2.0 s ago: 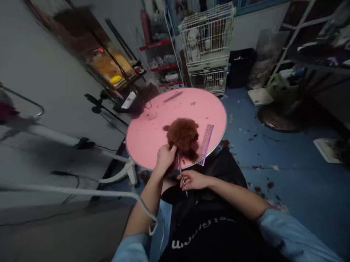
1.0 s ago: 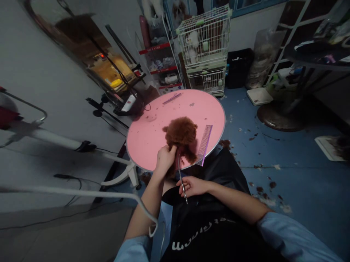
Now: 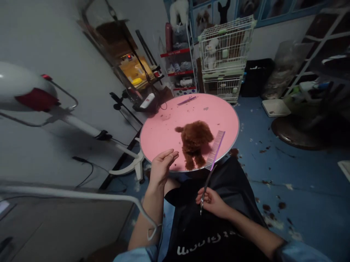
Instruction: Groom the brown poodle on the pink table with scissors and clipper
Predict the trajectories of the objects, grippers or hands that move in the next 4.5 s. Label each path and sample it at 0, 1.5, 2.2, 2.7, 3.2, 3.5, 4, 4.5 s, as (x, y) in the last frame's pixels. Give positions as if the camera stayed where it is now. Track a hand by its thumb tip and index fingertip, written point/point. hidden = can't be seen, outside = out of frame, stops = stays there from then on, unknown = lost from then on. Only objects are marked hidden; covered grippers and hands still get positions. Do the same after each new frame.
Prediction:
brown poodle: (195, 140) (207, 130) (204, 131) (201, 128) (198, 131) stops
curved silver grooming scissors: (205, 190) (234, 209) (243, 144) (244, 195) (235, 190) (238, 193) (232, 185) (232, 187)
purple metal comb: (215, 151) (220, 165) (235, 150) hidden hidden hidden hidden hidden
left hand: (175, 155)/(172, 151) (205, 138)/(208, 138) (206, 141)/(200, 144) (210, 141)/(202, 144) (212, 142)/(212, 143) (213, 143)/(213, 147) (213, 142)/(206, 145) (215, 141)/(207, 145)
right hand: (198, 206)/(199, 195) (233, 189)/(229, 185) (233, 144)/(235, 152) (258, 227)/(239, 210) (250, 212)/(234, 200) (253, 214)/(238, 204) (242, 203)/(229, 193) (240, 207)/(230, 195)

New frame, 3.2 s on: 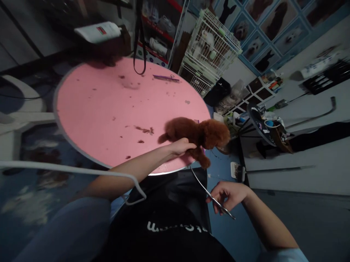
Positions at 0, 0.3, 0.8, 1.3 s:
right hand: (227, 217)/(206, 205) (230, 219)/(209, 208) (225, 212)/(205, 199) (218, 214)/(203, 200)

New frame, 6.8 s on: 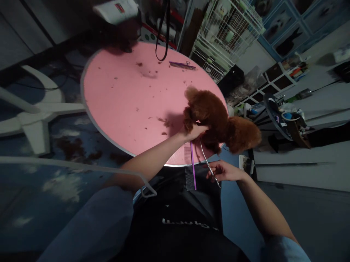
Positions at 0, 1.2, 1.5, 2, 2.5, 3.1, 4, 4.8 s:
curved silver grooming scissors: (209, 167) (206, 165) (204, 165) (203, 163) (207, 168) (224, 164) (219, 164) (212, 167)
right hand: (212, 181)/(205, 173) (206, 182)/(197, 168) (203, 181)/(195, 167) (201, 177)/(194, 164) (212, 184)/(200, 172) (237, 179)/(217, 170) (228, 179)/(212, 169) (214, 180)/(206, 171)

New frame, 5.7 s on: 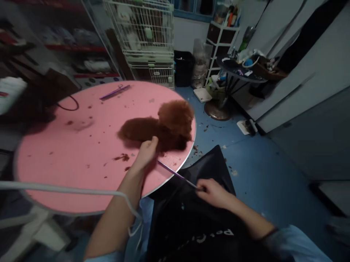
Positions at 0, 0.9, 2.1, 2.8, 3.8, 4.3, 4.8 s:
brown poodle: (160, 129) (157, 127) hidden hidden (163, 131) (163, 130) (168, 129)
curved silver grooming scissors: hidden (213, 181) (187, 188) (186, 189) (186, 187) (185, 190) (206, 187)
purple metal comb: (178, 175) (197, 156) (199, 132) stops
left hand: (159, 136)/(154, 150) (153, 132)/(159, 135) unknown
right hand: (198, 193)/(200, 195) (208, 169)/(206, 171) (189, 210)/(183, 196) (188, 209)/(181, 196) (187, 207)/(180, 193) (183, 210)/(177, 197) (218, 212)/(200, 199)

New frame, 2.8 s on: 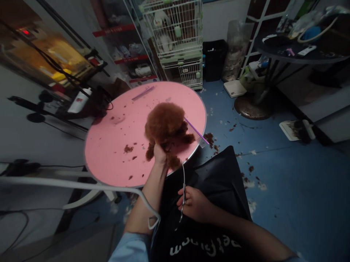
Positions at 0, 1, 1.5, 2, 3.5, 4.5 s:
curved silver grooming scissors: (184, 191) (183, 189) (177, 193) (202, 197) (207, 184) (202, 178)
right hand: (181, 212)/(177, 196) (178, 210)/(177, 193) (165, 214)/(171, 196) (206, 230)/(193, 207) (224, 197)/(202, 195) (214, 195)/(201, 190)

